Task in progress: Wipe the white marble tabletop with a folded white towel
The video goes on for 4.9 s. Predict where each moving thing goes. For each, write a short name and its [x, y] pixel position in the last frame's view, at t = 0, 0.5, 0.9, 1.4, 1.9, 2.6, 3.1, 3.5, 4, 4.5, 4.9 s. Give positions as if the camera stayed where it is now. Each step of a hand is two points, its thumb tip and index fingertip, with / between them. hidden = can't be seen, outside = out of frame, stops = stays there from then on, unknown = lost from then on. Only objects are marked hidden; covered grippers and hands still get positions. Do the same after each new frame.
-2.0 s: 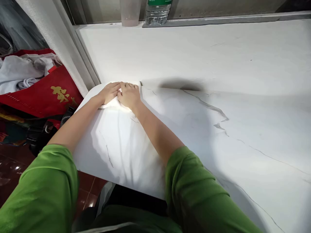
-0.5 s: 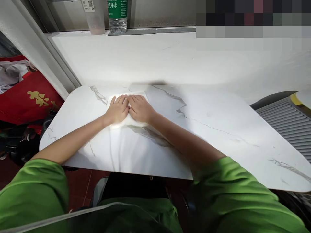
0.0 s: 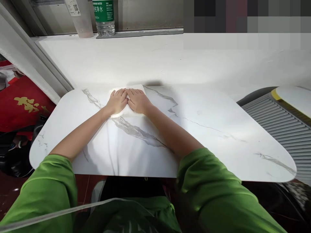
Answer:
folded white towel: [127, 101] [144, 152] [148, 135] [152, 97] [165, 132] [171, 103] [177, 106] [231, 148] [225, 124] [202, 92] [194, 110]
left hand: [126, 98]/[129, 93] [146, 148]/[146, 131] [148, 132]/[148, 119] [151, 94]/[152, 88] [170, 129]/[168, 116] [174, 98]/[173, 91] [182, 102]/[181, 94] [237, 146]/[228, 130] [232, 120]/[229, 110] [215, 84]/[210, 83] [202, 106]/[203, 98]
right hand: [129, 99]/[125, 91] [147, 150]/[140, 131] [151, 133]/[143, 119] [154, 94]/[148, 87] [174, 131]/[164, 116] [176, 98]/[167, 91] [184, 102]/[177, 94] [239, 143]/[221, 127] [234, 120]/[218, 108] [212, 87]/[204, 81] [203, 106]/[195, 96]

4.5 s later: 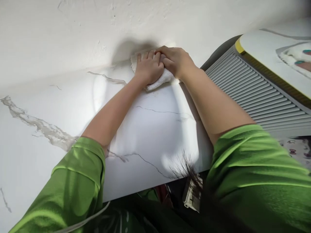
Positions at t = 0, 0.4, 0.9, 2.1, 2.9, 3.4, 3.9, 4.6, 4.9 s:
folded white towel: [155, 69] [146, 96] [129, 154] [100, 157] [78, 99] [75, 108] [51, 196] [49, 110] [49, 108]
left hand: [164, 56]/[162, 55] [150, 91]/[152, 79] [131, 152]/[133, 128] [97, 156]/[102, 133] [73, 94]/[79, 85] [69, 104]/[75, 94] [44, 193]/[51, 164] [41, 106]/[51, 96] [42, 104]/[50, 94]
right hand: [163, 61]/[154, 55] [152, 90]/[143, 79] [133, 150]/[121, 131] [100, 153]/[96, 130] [76, 96]/[73, 82] [72, 105]/[70, 92] [48, 195]/[44, 165] [43, 107]/[40, 95] [43, 104]/[39, 91]

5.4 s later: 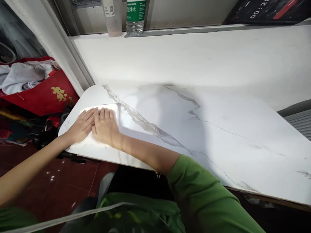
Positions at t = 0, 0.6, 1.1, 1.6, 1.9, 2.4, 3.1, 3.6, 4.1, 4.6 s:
folded white towel: [94, 126] [90, 111] [107, 95] [117, 136] [126, 128] [134, 93] [156, 148] [161, 108] [163, 94] [180, 150]
left hand: [93, 122]/[100, 112] [89, 107]/[95, 101] [106, 90]/[112, 88] [116, 131]/[119, 119] [124, 126]/[127, 115] [133, 87]/[137, 84] [157, 143]/[163, 129] [160, 105]/[163, 98] [162, 90]/[166, 86] [184, 147]/[184, 130]
right hand: [93, 125]/[97, 110] [90, 109]/[92, 98] [108, 90]/[108, 84] [118, 133]/[116, 118] [127, 126]/[123, 113] [137, 88]/[133, 83] [158, 146]/[153, 127] [164, 105]/[158, 96] [166, 92]/[162, 85] [186, 149]/[180, 129]

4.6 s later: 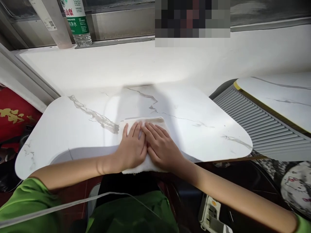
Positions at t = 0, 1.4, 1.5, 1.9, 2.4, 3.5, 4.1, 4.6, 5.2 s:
folded white towel: [144, 146] [167, 136] [176, 142] [171, 116] [163, 95] [187, 101] [179, 94] [180, 134] [160, 99]
left hand: [146, 142]/[145, 128] [174, 134]/[170, 121] [181, 141]/[177, 126] [174, 113]/[172, 104] [165, 91]/[164, 86] [192, 96]/[191, 90] [183, 89]/[186, 85] [187, 132]/[184, 119] [161, 94]/[162, 90]
right hand: [147, 144]/[140, 127] [176, 135]/[166, 121] [184, 142]/[172, 126] [176, 114]/[167, 105] [167, 92]/[160, 87] [195, 98]/[185, 91] [186, 90]/[179, 84] [189, 134]/[178, 120] [164, 95]/[157, 89]

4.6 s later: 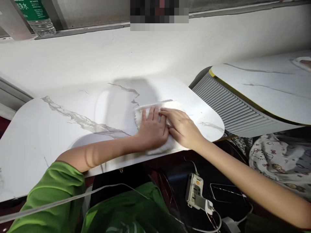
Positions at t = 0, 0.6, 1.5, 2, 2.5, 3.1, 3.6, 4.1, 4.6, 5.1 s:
folded white towel: [161, 127] [141, 93] [135, 140] [121, 106] [118, 94] [114, 148] [102, 105] [100, 105] [87, 150] [85, 104]
left hand: [167, 125]/[164, 112] [142, 89]/[143, 83] [136, 138]/[137, 123] [120, 102]/[123, 95] [116, 91]/[119, 86] [113, 146]/[117, 132] [99, 101]/[105, 97] [97, 102]/[101, 97] [81, 146]/[89, 134] [81, 99]/[86, 94]
right hand: [169, 126]/[158, 113] [145, 89]/[138, 84] [139, 138]/[129, 124] [123, 102]/[117, 95] [119, 90]/[115, 86] [115, 147]/[110, 132] [102, 102]/[98, 93] [100, 103]/[97, 94] [84, 149]/[81, 132] [84, 101]/[81, 93]

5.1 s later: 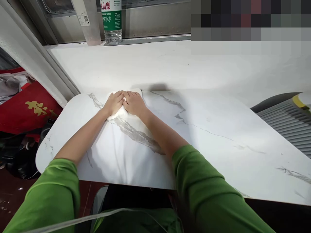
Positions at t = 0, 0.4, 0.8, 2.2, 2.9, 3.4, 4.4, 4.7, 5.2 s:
folded white towel: [124, 104] [123, 113] [101, 158] [71, 152] [81, 116] [89, 105] [99, 154] stops
left hand: [122, 99]/[127, 95] [120, 109]/[124, 103] [99, 151]/[109, 136] [67, 146]/[77, 132] [79, 111]/[86, 106] [89, 101]/[94, 99] [94, 145]/[99, 134] [94, 147]/[100, 136] [94, 147]/[101, 136]
right hand: [125, 101]/[123, 93] [123, 111]/[121, 100] [99, 157]/[99, 136] [65, 151]/[70, 132] [80, 113]/[81, 107] [89, 102]/[89, 97] [97, 147]/[94, 133] [98, 149]/[94, 134] [99, 149]/[94, 134]

